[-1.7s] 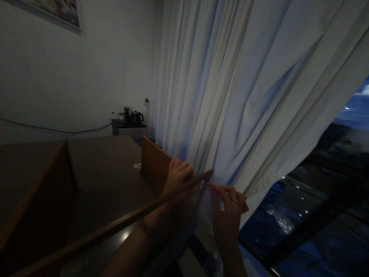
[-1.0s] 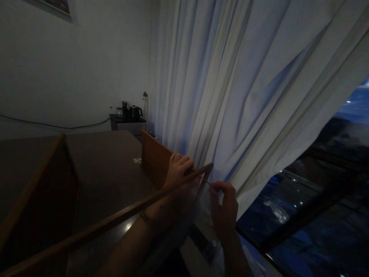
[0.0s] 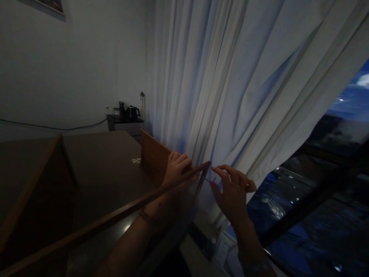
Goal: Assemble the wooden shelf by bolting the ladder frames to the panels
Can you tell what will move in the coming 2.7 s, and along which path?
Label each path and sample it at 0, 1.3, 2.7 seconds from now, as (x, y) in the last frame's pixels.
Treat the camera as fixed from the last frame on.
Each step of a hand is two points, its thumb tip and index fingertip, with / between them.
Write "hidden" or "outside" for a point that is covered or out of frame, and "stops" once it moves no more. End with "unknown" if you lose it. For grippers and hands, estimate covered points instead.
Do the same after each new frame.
small metal Allen key: (209, 181) (203, 178) (202, 178)
right hand: (213, 178)/(214, 172) (207, 181)/(206, 190) (205, 179)/(206, 207)

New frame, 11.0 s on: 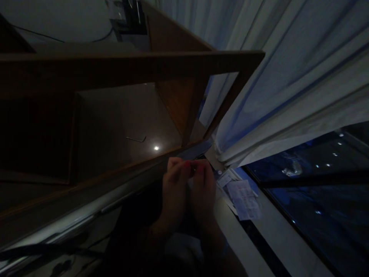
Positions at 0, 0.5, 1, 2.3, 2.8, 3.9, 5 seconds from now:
small metal Allen key: (137, 139) (137, 139) (137, 139) (137, 139) (137, 139) (144, 140) (144, 137)
dark metal bolt: (194, 169) (188, 161) (188, 159) (186, 152) stops
left hand: (190, 164)/(193, 172) (184, 150)/(179, 140) (182, 150)/(181, 148) (181, 151)/(178, 149) (182, 152)/(179, 148) (152, 142)/(152, 135) (145, 131)/(145, 129)
right hand: (198, 168)/(189, 169) (193, 155)/(192, 156) (191, 152)/(189, 154) (188, 150)/(189, 151) stops

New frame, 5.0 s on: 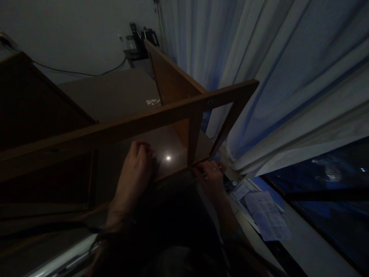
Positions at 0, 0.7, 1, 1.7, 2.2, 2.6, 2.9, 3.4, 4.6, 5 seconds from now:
small metal Allen key: (152, 156) (195, 174) (196, 174) (198, 175) (198, 176) (200, 178) (205, 177) (206, 172) (201, 170) (199, 171)
left hand: (152, 154)/(152, 151) (196, 174)/(198, 178) (197, 173)/(199, 176) (197, 174)/(200, 172) (195, 175)/(199, 171) (196, 175)/(200, 172) (193, 175)/(199, 171) (194, 174)/(200, 169) (181, 171)/(195, 165) (178, 170)/(195, 165)
right hand: (193, 167)/(195, 169) (196, 168)/(195, 168) (196, 165)/(198, 170) (201, 165)/(198, 169) (194, 182)/(190, 173) (200, 179)/(197, 179) (216, 175)/(212, 177) (218, 170)/(212, 166) (205, 175)/(200, 175) (200, 173)/(199, 175)

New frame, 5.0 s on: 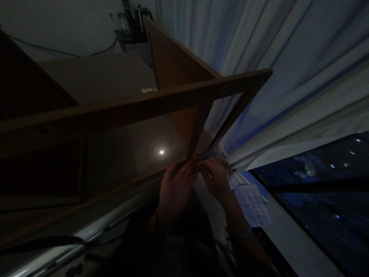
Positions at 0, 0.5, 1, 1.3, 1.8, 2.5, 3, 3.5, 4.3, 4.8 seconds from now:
small metal Allen key: (198, 164) (198, 164) (198, 164) (196, 164) (197, 165) (193, 170) (195, 167) (193, 166) hidden hidden
left hand: (177, 163)/(194, 158) (178, 163)/(193, 159) (179, 168)/(189, 164) (182, 170)/(189, 165) (187, 170)/(194, 165) (194, 181)/(192, 168) (189, 172)/(187, 174) (189, 169)/(188, 169) (202, 154)/(174, 127) (212, 40)/(198, 26)
right hand: (199, 166)/(197, 168) (199, 164)/(197, 167) (198, 165)/(197, 165) (201, 165)/(196, 165) (197, 165)/(197, 164) (198, 164)/(194, 170) (199, 162)/(194, 170) (196, 170)/(193, 164) (201, 162)/(202, 152) (202, 161)/(204, 152)

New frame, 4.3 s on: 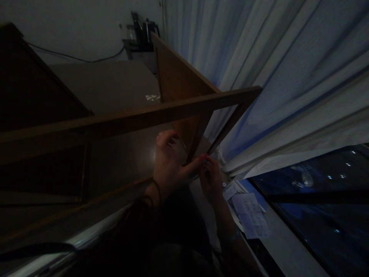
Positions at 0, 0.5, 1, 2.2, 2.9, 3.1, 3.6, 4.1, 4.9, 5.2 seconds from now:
left hand: (202, 159)/(175, 133) (213, 62)/(202, 48) (237, 100)/(221, 102) (232, 106)/(221, 102) (235, 105)/(221, 103) (234, 107)/(222, 104) (236, 107)/(223, 103) (231, 106)/(224, 104) (236, 107)/(222, 102) (233, 107)/(225, 105)
right hand: (199, 167)/(201, 158) (201, 166)/(203, 158) (199, 167)/(203, 163) (195, 170)/(195, 169) (191, 174)/(188, 172) (195, 175)/(188, 174) (198, 166)/(206, 154) (196, 167)/(199, 171) (196, 167)/(199, 166) (193, 169)/(193, 170)

